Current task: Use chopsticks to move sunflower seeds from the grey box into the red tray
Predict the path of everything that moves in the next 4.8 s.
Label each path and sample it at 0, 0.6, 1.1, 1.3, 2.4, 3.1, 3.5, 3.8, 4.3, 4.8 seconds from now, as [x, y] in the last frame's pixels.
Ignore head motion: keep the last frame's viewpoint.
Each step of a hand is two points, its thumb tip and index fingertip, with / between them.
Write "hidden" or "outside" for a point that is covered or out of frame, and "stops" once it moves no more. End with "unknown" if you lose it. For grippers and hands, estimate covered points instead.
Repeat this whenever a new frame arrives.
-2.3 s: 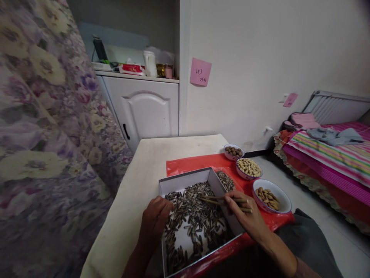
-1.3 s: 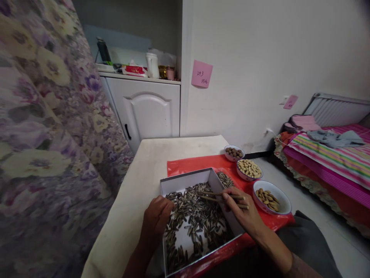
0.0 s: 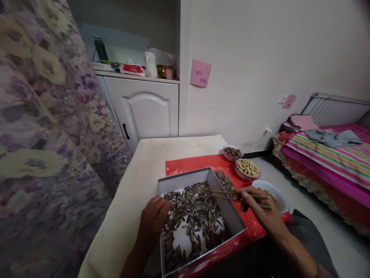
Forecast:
pair of wooden chopsticks: [238, 197] [226, 198] [234, 196] [256, 190] [229, 193] [221, 190] [240, 186] [271, 189] [231, 192] [225, 194]
right hand: [243, 192]/[237, 195] [228, 193]/[224, 196] [239, 190]/[234, 194] [267, 186]/[260, 186] [229, 189]/[226, 195] [222, 185]/[220, 193] [249, 180]/[245, 185] [280, 185]/[274, 184] [233, 190]/[228, 193] [225, 190]/[222, 196]

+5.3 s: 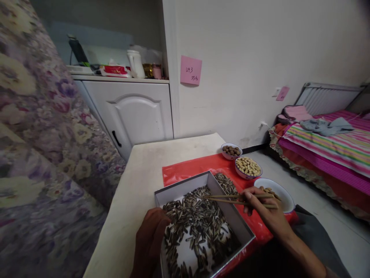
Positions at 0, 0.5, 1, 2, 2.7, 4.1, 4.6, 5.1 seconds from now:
pair of wooden chopsticks: [240, 199] [227, 198] [228, 200] [268, 191] [222, 206] [270, 188] [250, 199] [224, 206]
right hand: [245, 192]/[241, 199] [228, 197]/[226, 202] [228, 198]/[226, 203] [276, 186]/[271, 188] [223, 202]/[222, 208] [284, 186]/[277, 184] [259, 191]/[253, 194] [225, 201]/[223, 206]

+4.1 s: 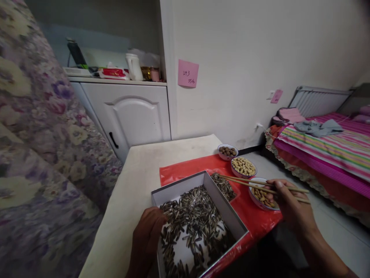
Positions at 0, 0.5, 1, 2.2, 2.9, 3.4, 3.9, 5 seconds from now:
pair of wooden chopsticks: [262, 186] [244, 196] [219, 204] [264, 188] [212, 206] [228, 199] [256, 184] [225, 209]
right hand: [275, 183]/[269, 182] [252, 189]/[247, 192] [220, 199]/[218, 205] [272, 186]/[267, 184] [211, 200]/[209, 205] [234, 193]/[228, 196] [262, 181]/[258, 181] [232, 202]/[227, 207]

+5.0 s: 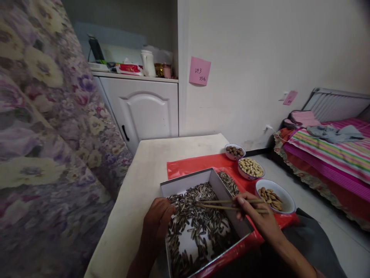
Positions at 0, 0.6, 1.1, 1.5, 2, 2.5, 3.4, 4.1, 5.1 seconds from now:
pair of wooden chopsticks: [231, 205] [266, 183] [250, 199] [225, 211] [227, 213] [263, 186] [223, 210] [249, 197] [224, 207]
right hand: [238, 198]/[233, 203] [279, 182]/[273, 181] [259, 192]/[252, 194] [226, 207]/[222, 211] [228, 208]/[226, 215] [275, 185]/[268, 184] [224, 205]/[221, 209] [260, 191]/[252, 192] [227, 201]/[223, 204]

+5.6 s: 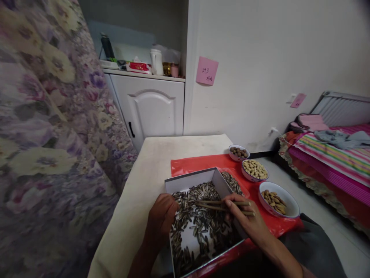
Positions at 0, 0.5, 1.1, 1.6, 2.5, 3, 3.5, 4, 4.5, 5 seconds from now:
pair of wooden chopsticks: [223, 205] [263, 188] [245, 192] [219, 204] [219, 203] [266, 185] [262, 187] [220, 199] [222, 197] [270, 183]
right hand: [226, 201]/[222, 206] [274, 187]/[267, 185] [254, 189]/[248, 188] [221, 201]/[218, 205] [222, 199]/[220, 204] [278, 185]/[270, 183] [272, 186]/[265, 184] [223, 196]/[219, 200] [226, 192]/[222, 196] [282, 183]/[274, 180]

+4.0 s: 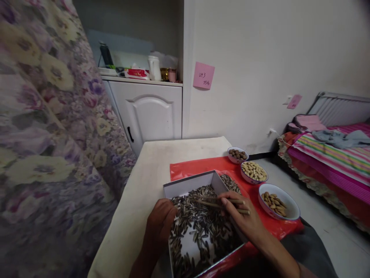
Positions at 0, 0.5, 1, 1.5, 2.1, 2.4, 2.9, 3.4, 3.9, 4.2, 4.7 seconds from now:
pair of wooden chopsticks: [219, 203] [222, 201] [268, 186] [240, 195] [213, 200] [219, 199] [261, 184] [212, 199] [208, 199] [228, 198] [256, 185]
right hand: [222, 200]/[218, 204] [225, 196]/[221, 200] [280, 185]/[273, 182] [247, 190]/[240, 190] [213, 195]/[209, 199] [222, 193]/[218, 197] [271, 182]/[265, 180] [213, 194]/[208, 197] [208, 194]/[205, 200] [228, 194]/[222, 195] [262, 183]/[257, 180]

